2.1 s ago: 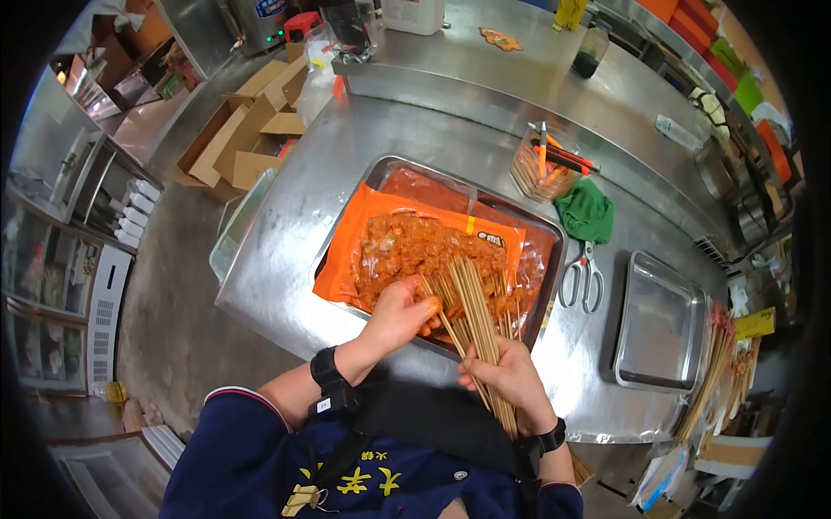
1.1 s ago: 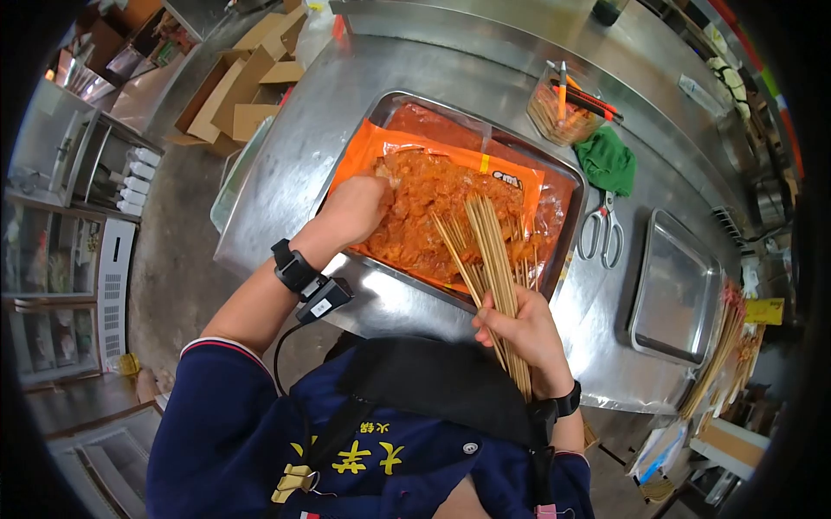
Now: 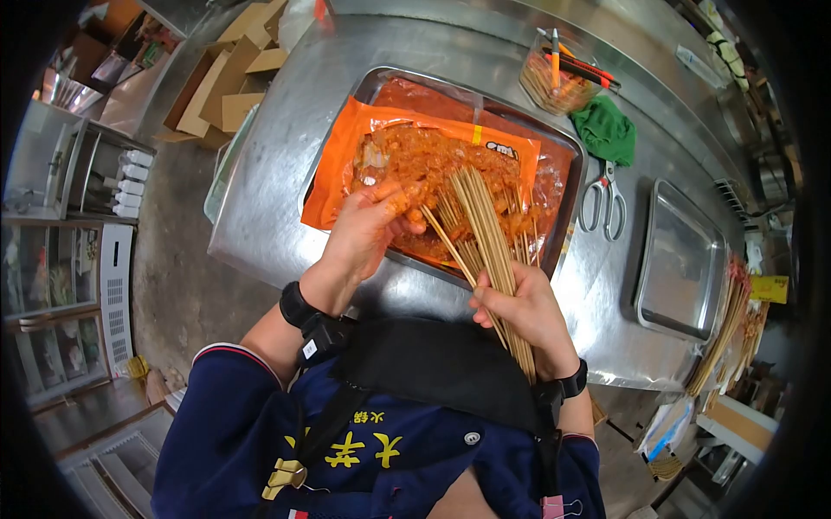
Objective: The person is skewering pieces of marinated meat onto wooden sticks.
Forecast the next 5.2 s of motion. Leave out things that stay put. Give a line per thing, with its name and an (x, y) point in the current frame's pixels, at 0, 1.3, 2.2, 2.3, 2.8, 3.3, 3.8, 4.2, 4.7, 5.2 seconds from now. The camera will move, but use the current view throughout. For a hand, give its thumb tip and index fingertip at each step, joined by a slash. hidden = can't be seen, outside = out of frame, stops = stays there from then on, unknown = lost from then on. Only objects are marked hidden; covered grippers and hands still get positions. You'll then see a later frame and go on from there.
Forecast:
piece of marinated meat: hidden hidden hidden hidden hidden hidden (379, 161) (384, 184) (400, 198) (429, 216)
left hand: (406, 187)/(423, 183) (452, 218)/(456, 224) (445, 217)/(445, 227) (444, 216)/(446, 225) (418, 199)/(431, 191) (363, 143)/(379, 128) (375, 176)/(375, 167) (387, 174)/(402, 181) (399, 190)/(408, 195) (424, 210)/(430, 218)

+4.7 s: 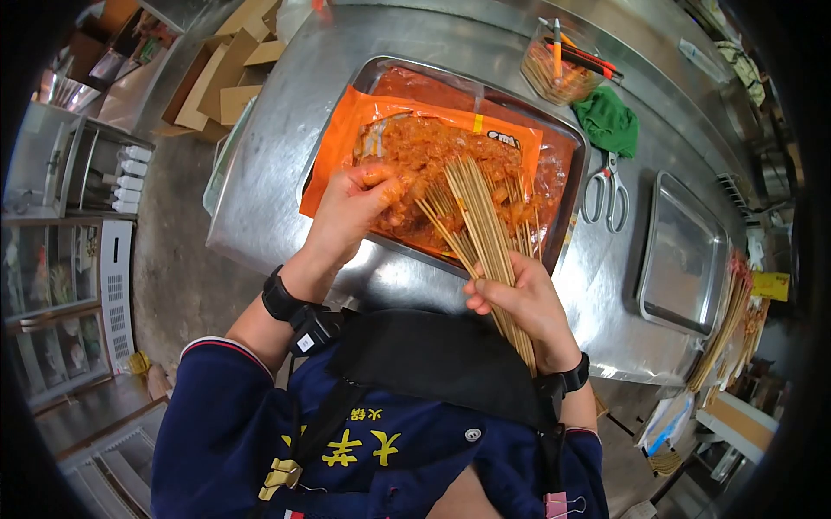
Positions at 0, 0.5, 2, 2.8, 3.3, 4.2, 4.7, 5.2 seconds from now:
piece of marinated meat: (400, 187) (430, 205) hidden hidden hidden hidden hidden hidden
piece of marinated meat: hidden hidden hidden (364, 176) (387, 178) (416, 180) (428, 187) (456, 220)
left hand: (399, 179)/(408, 183) (425, 198)/(430, 207) (452, 206)/(446, 220) (359, 195)/(363, 176) (383, 166)/(392, 174) (411, 171)/(410, 174) (420, 181)/(429, 186) (453, 216)/(459, 227)

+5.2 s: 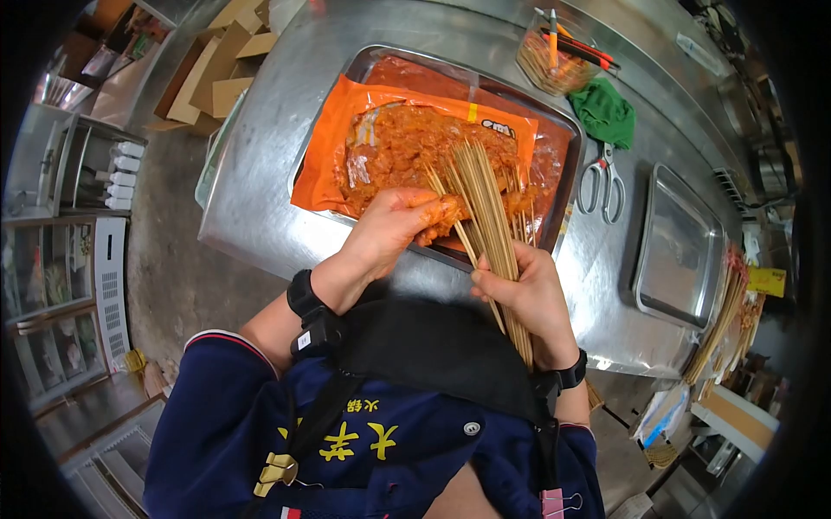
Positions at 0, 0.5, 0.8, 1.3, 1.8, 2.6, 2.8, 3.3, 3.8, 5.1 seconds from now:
piece of marinated meat: hidden hidden hidden hidden hidden hidden (374, 192) (365, 158) (408, 163) hidden
left hand: (447, 205)/(453, 216) (437, 182)/(442, 169) (452, 199)/(459, 204) (436, 200)/(450, 201) (437, 197)/(455, 201) (370, 208)/(366, 192) (369, 210)/(362, 196) (354, 144)/(370, 154) (387, 158)/(412, 155) (449, 201)/(458, 183)

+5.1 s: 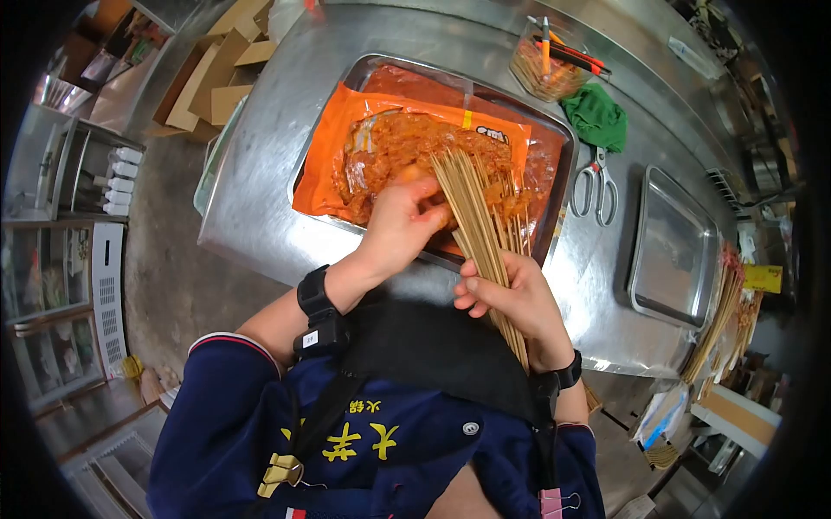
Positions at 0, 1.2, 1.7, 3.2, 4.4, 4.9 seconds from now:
piece of marinated meat: hidden hidden hidden (362, 172) (422, 212) hidden
left hand: (445, 204)/(454, 187) (433, 204)/(437, 214) (430, 208)/(434, 214) (359, 160)/(377, 174) (414, 205)/(423, 206) (443, 200)/(443, 204)

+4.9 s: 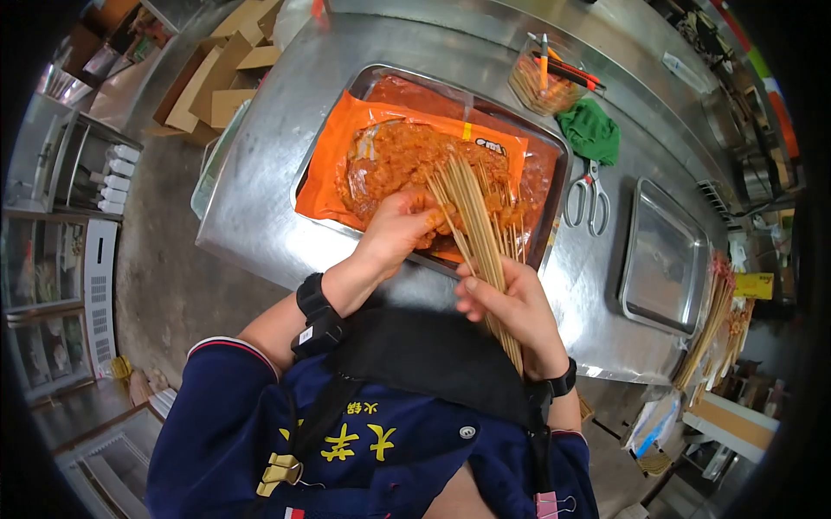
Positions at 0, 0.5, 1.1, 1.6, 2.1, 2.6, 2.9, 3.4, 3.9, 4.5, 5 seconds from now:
bundle of wooden skewers: (483, 257) (475, 258) (477, 256) (483, 254) (480, 257) (479, 255) (479, 257) (489, 255) (500, 254) (481, 260) (484, 258)
piece of marinated meat: hidden hidden hidden (383, 175) (385, 168) (404, 173) (411, 179) (433, 210) (457, 218) hidden hidden
left hand: (444, 207)/(444, 211) (435, 203)/(439, 214) (427, 209)/(431, 216) (372, 185)/(379, 179) (372, 154)/(392, 163) (388, 167)/(410, 167) (392, 178)/(413, 168) (411, 203)/(432, 197) (434, 213)/(442, 208) (445, 214)/(449, 215) (450, 214)/(453, 217)

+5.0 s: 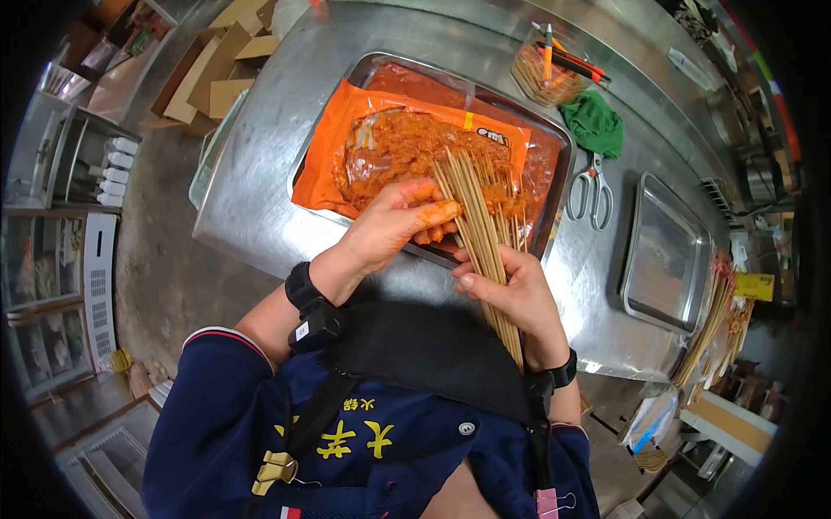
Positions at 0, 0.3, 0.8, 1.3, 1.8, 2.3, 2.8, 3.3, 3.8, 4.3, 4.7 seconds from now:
piece of marinated meat: hidden hidden hidden hidden hidden hidden (389, 200) (403, 171) (421, 176) (450, 211) (461, 204)
left hand: (450, 206)/(453, 208) (443, 207)/(446, 206) (447, 201)/(455, 208) (443, 204)/(450, 212) (440, 211)/(453, 210) (368, 198)/(369, 186) (388, 211)/(388, 200) (382, 154)/(404, 157) (402, 170)/(419, 163) (439, 208)/(454, 206) (466, 194)/(472, 186)
right hand: (465, 277)/(462, 260) (475, 265)/(472, 255) (466, 270)/(462, 256) (478, 265)/(473, 254) (472, 265)/(470, 262) (478, 266)/(477, 263) (475, 266)/(476, 262) (468, 271)/(466, 266) (468, 270)/(464, 265) (474, 269)/(471, 264) (473, 283)/(473, 279)

